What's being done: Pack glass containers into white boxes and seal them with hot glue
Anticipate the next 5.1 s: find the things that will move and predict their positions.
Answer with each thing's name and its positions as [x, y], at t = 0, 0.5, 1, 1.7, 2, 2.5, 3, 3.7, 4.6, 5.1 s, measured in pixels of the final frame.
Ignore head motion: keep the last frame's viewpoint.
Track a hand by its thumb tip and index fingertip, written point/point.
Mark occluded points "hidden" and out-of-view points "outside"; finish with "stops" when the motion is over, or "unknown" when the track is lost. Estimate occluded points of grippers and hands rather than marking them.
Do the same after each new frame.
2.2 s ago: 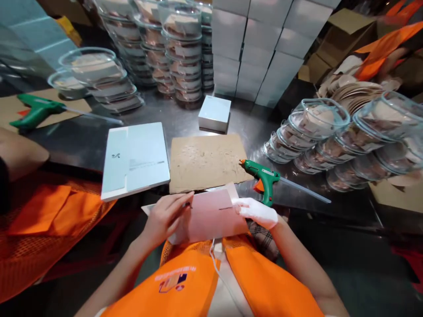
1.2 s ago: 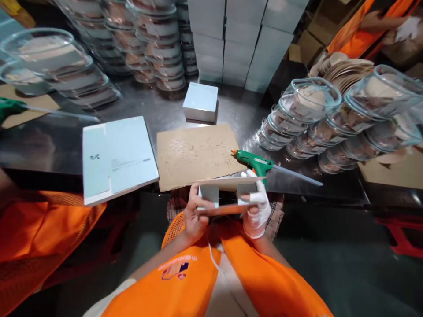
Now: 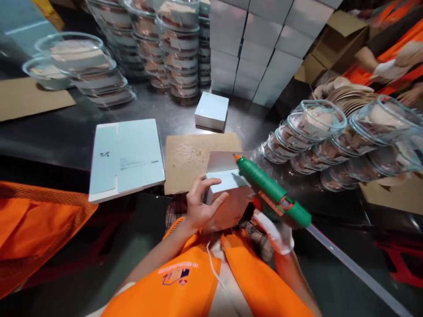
green hot glue gun: [272, 194] [253, 197] [262, 193] [275, 186] stops
white cardboard box: [228, 195] [223, 194] [225, 195] [229, 197] [229, 204] [223, 212] [248, 182] [294, 128] [263, 159] [248, 175]
round glass container: [320, 121] [320, 121] [320, 121] [320, 121] [320, 121] [320, 121] [320, 121] [335, 116] hidden hidden
left hand: [224, 192]/[219, 183] [225, 195]/[219, 186] [216, 194]/[211, 185] [218, 197]/[214, 186] [214, 194]/[207, 178] [212, 197]/[213, 194] [193, 183]/[182, 176] [275, 125]/[280, 136] [245, 184]/[245, 140] unknown
right hand: [257, 207]/[252, 209] [237, 209]/[240, 208] unknown

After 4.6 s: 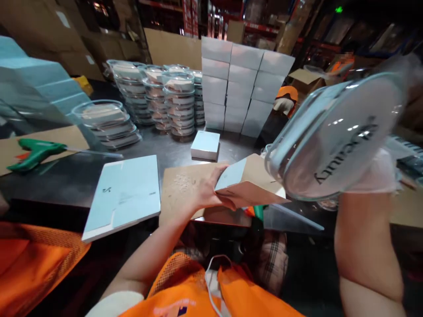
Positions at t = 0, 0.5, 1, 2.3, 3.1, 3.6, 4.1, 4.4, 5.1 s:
green hot glue gun: [258, 210] [258, 210] [258, 210] [265, 208] [267, 210] [267, 212] [251, 198] [247, 195] [247, 195]
white cardboard box: [246, 183] [232, 197] [216, 214] [206, 226] [212, 220] [211, 223] [210, 226] [218, 231] [211, 230]

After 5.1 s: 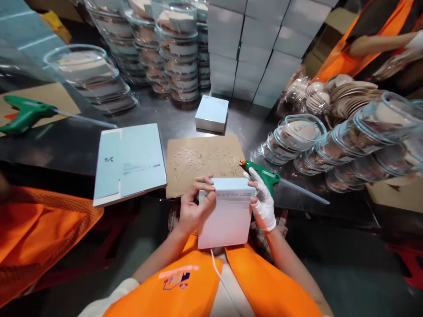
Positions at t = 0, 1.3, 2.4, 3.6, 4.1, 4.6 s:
white cardboard box: [225, 213] hidden [234, 116] stops
white cardboard box: [130, 161] [130, 161] [119, 137] [220, 194] [228, 203] [204, 202]
left hand: [215, 193]/[215, 193] [217, 128]/[216, 115] [82, 159]/[63, 150] [204, 222]/[198, 209] [202, 234]/[204, 208] [196, 218]/[189, 208]

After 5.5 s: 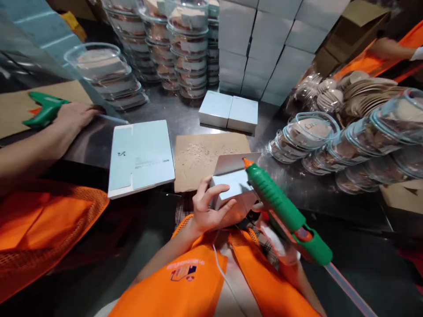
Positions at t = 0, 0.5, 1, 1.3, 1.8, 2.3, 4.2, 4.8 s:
green hot glue gun: hidden hidden [289, 190] [270, 175] [287, 192] stops
white cardboard box: [233, 189] [232, 190] [227, 189] [223, 189] [235, 195] [225, 211] [300, 138] [267, 166]
round glass container: [313, 129] [313, 129] [313, 129] [313, 129] [313, 129] [313, 129] [364, 104] [299, 150]
left hand: [233, 198]/[227, 189] [230, 201]/[225, 192] [219, 198]/[213, 189] [212, 197]/[208, 185] [222, 201]/[218, 188] [214, 199]/[215, 194] [274, 127]/[286, 139] unknown

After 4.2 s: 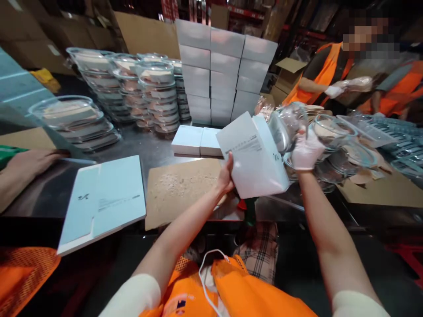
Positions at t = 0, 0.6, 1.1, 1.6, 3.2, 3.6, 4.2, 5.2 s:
green hot glue gun: [250, 208] [250, 208] [250, 208] [250, 208] hidden hidden [236, 188] [236, 188]
white cardboard box: [252, 157] [228, 185] [200, 217] [199, 211] [203, 218] [201, 220] [205, 221] [201, 190]
round glass container: [288, 129] [247, 168] [196, 217] hidden hidden hidden hidden hidden

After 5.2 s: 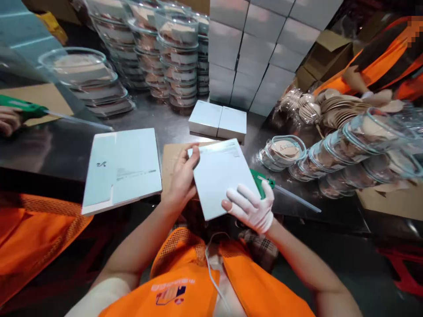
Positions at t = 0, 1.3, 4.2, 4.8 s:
green hot glue gun: [262, 180] [262, 180] [256, 183] [295, 193]
white cardboard box: [223, 178] [260, 132] stops
white cardboard box: [124, 168] [124, 168] [185, 214] [228, 203]
left hand: [191, 147]/[193, 144] [188, 137]/[181, 123] [177, 252]/[167, 227] [221, 206]/[217, 194]
right hand: [228, 211]/[222, 200] [261, 145]/[257, 136] [260, 199]/[266, 201] [270, 214]/[269, 223]

